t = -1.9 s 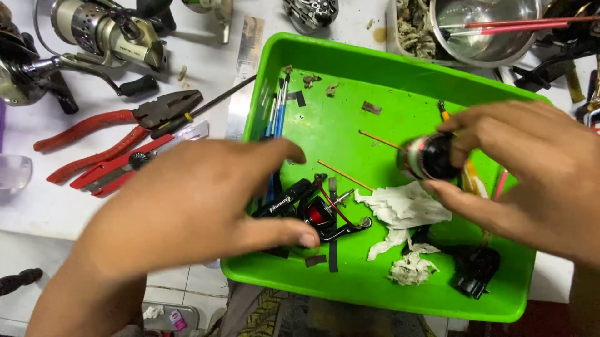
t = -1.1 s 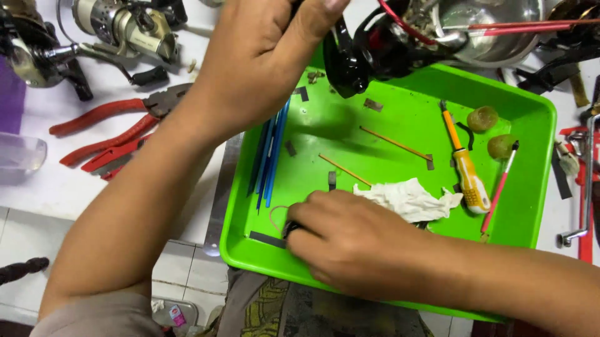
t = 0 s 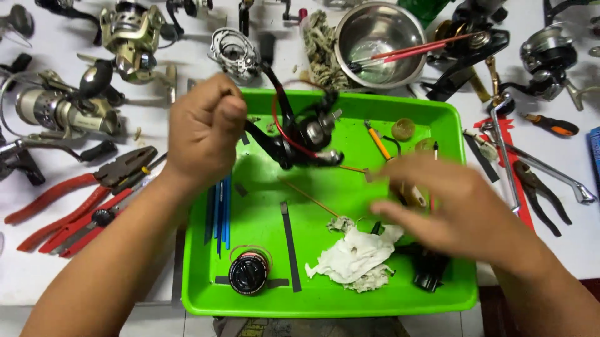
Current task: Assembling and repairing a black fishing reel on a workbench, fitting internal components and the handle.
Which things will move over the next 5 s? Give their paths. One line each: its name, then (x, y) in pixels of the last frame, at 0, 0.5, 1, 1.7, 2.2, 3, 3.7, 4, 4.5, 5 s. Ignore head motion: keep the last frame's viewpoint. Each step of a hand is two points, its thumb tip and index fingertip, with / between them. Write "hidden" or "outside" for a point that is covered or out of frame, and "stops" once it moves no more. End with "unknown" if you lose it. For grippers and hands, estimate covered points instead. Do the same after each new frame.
black fishing reel with red bail: (302, 136) (338, 141) (323, 140) (316, 118) (317, 130) (316, 132) (318, 140) (325, 144) (329, 152) (331, 156)
left hand: (235, 99)/(234, 125) (285, 44)/(285, 93) (282, 50)/(286, 89) (340, 148)/(336, 59) (333, 158)/(318, 126) (333, 158)/(318, 134) (328, 167)/(324, 134) (329, 170)/(329, 134) (332, 176)/(328, 141) (335, 180)/(329, 142)
right hand: (371, 219)/(369, 185) (343, 178)/(337, 101) (344, 154)/(333, 116) (350, 144)/(336, 95) (365, 121)/(361, 108) (362, 121)/(363, 117) (361, 140)/(367, 132) (364, 144)/(369, 133) (355, 165)/(367, 143) (357, 162)/(370, 146)

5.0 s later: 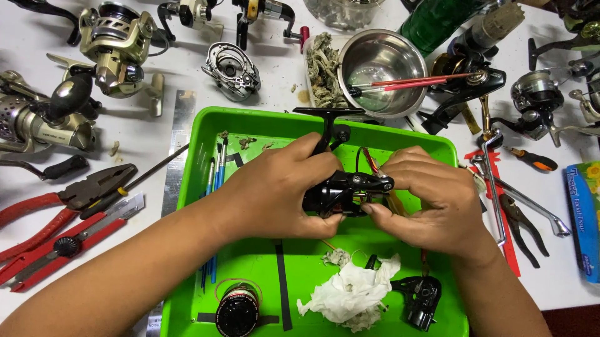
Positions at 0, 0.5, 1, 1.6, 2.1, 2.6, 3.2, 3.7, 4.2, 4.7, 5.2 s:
black fishing reel with red bail: (334, 194) (335, 195) (337, 195) (336, 198) (335, 220) (329, 232) (321, 212) (337, 205) (328, 203) (320, 185) (326, 192)
left hand: (335, 217)/(332, 178) (336, 220)/(331, 180) (335, 220)/(330, 183) (339, 224)/(333, 188) (327, 242)/(320, 204) (326, 245)/(321, 209) (312, 232)/(320, 192) (317, 233)/(320, 194) (320, 227)/(325, 185) (324, 219)/(336, 171) (325, 223)/(345, 180)
right hand: (362, 203)/(376, 187) (363, 202)/(377, 186) (361, 205)/(372, 193) (367, 205)/(372, 203) (360, 231)/(365, 219) (334, 245)/(361, 232) (343, 218)/(342, 200) (354, 218)/(351, 189) (355, 212)/(355, 187) (351, 215)/(358, 187) (352, 222)/(357, 200)

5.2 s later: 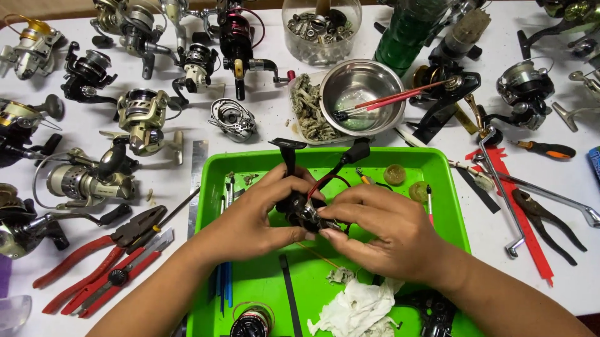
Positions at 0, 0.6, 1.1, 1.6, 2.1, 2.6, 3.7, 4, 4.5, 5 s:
left hand: (309, 235)/(320, 196) (308, 239)/(318, 198) (308, 240)/(317, 205) (309, 243)/(319, 208) (305, 239)/(313, 205) (301, 225)/(311, 197) (301, 216)/(310, 186) (300, 216)/(309, 186) (297, 207)/(303, 183) (300, 194)/(312, 195)
right hand: (324, 231)/(323, 211) (320, 234)/(324, 211) (317, 235)/(321, 218) (315, 235)/(318, 221) (316, 239)/(328, 219) (312, 232)/(322, 215) (320, 221)/(328, 210) (318, 223)/(328, 210) (330, 213)/(335, 208) (336, 215)/(342, 214)

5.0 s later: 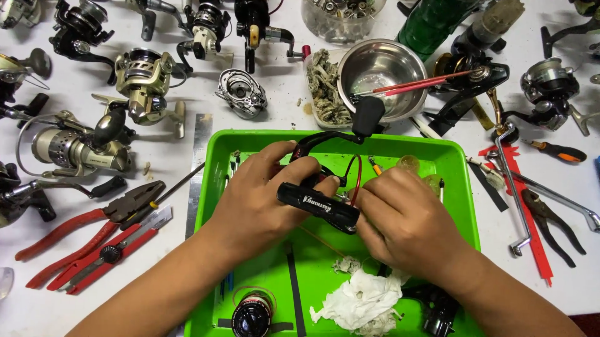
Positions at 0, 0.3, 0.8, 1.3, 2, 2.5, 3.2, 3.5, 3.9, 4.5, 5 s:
black fishing reel with red bail: (321, 190) (318, 188) (316, 192) (314, 193) (307, 183) (307, 188) (302, 195) stops
left hand: (318, 180)/(332, 181) (325, 186)/(336, 179) (319, 188)/(332, 180) (329, 192)/(333, 180) (316, 189)/(325, 178) (312, 199)/(317, 172) (310, 227)/(321, 181) (311, 228)/(322, 181) (311, 229)/(321, 183) (308, 230)/(322, 186) (306, 228)/(323, 181)
right hand: (356, 204)/(361, 204) (358, 208)/(363, 204) (351, 207)/(359, 199) (357, 211)/(363, 201) (347, 214)/(358, 192) (338, 216)/(340, 185) (330, 211)/(326, 194) stops

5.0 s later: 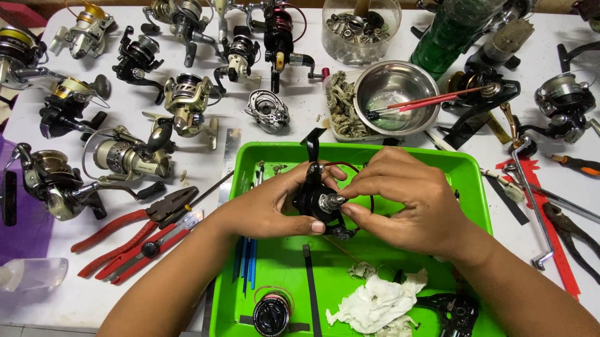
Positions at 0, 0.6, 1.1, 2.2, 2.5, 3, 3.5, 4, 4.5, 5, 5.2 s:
black fishing reel with red bail: (317, 197) (316, 191) (315, 191) (318, 192) (317, 188) (341, 174) (344, 171) (345, 172) (345, 171) (334, 166) (334, 166)
left hand: (321, 226)/(337, 185) (327, 213)/(340, 182) (328, 213)/(336, 190) (332, 219)/(336, 179) (338, 215)/(337, 162) (356, 209)/(355, 145) (360, 202)/(358, 143) (359, 202)/(358, 148) (357, 204)/(360, 147) (346, 196)/(352, 141) (347, 197)/(353, 137)
right hand: (342, 205)/(342, 193) (347, 192)/(346, 183) (348, 193)/(348, 187) (343, 200)/(344, 184) (354, 194)/(352, 177) (371, 187)/(375, 169) (375, 182)/(379, 168) (375, 183)/(378, 169) (375, 183)/(379, 169) (376, 173)/(375, 166) (375, 173)/(375, 168)

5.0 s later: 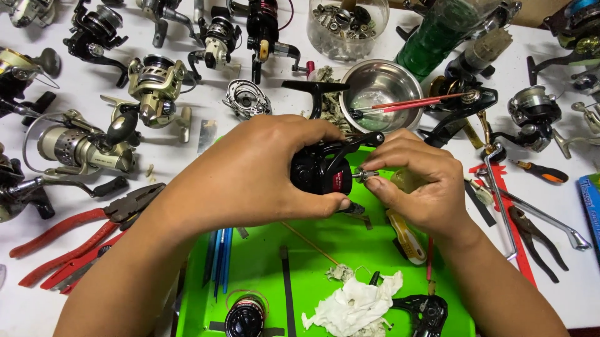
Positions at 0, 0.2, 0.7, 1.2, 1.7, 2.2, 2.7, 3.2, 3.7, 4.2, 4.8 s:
black fishing reel with red bail: (323, 169) (324, 170) (325, 170) (326, 171) (325, 171) (325, 171) (324, 167) (340, 153) (333, 171) (342, 272) (301, 328)
left hand: (338, 204)/(345, 144) (339, 205)/(345, 140) (341, 206)/(346, 144) (341, 209)/(347, 146) (342, 209)/(347, 144) (343, 209)/(347, 142) (336, 202)/(347, 142) (352, 170)/(355, 136) (344, 189)/(346, 147) (349, 283)/(341, 263) outside/(285, 327)
right hand: (367, 178)/(365, 171) (365, 178)/(365, 173) (367, 178)/(368, 174) (367, 179)/(369, 177) (368, 180)/(369, 177) (368, 180)/(370, 176) (369, 176)/(374, 175) (375, 168)/(379, 160) (354, 197)/(360, 174) (339, 292)/(348, 276) outside

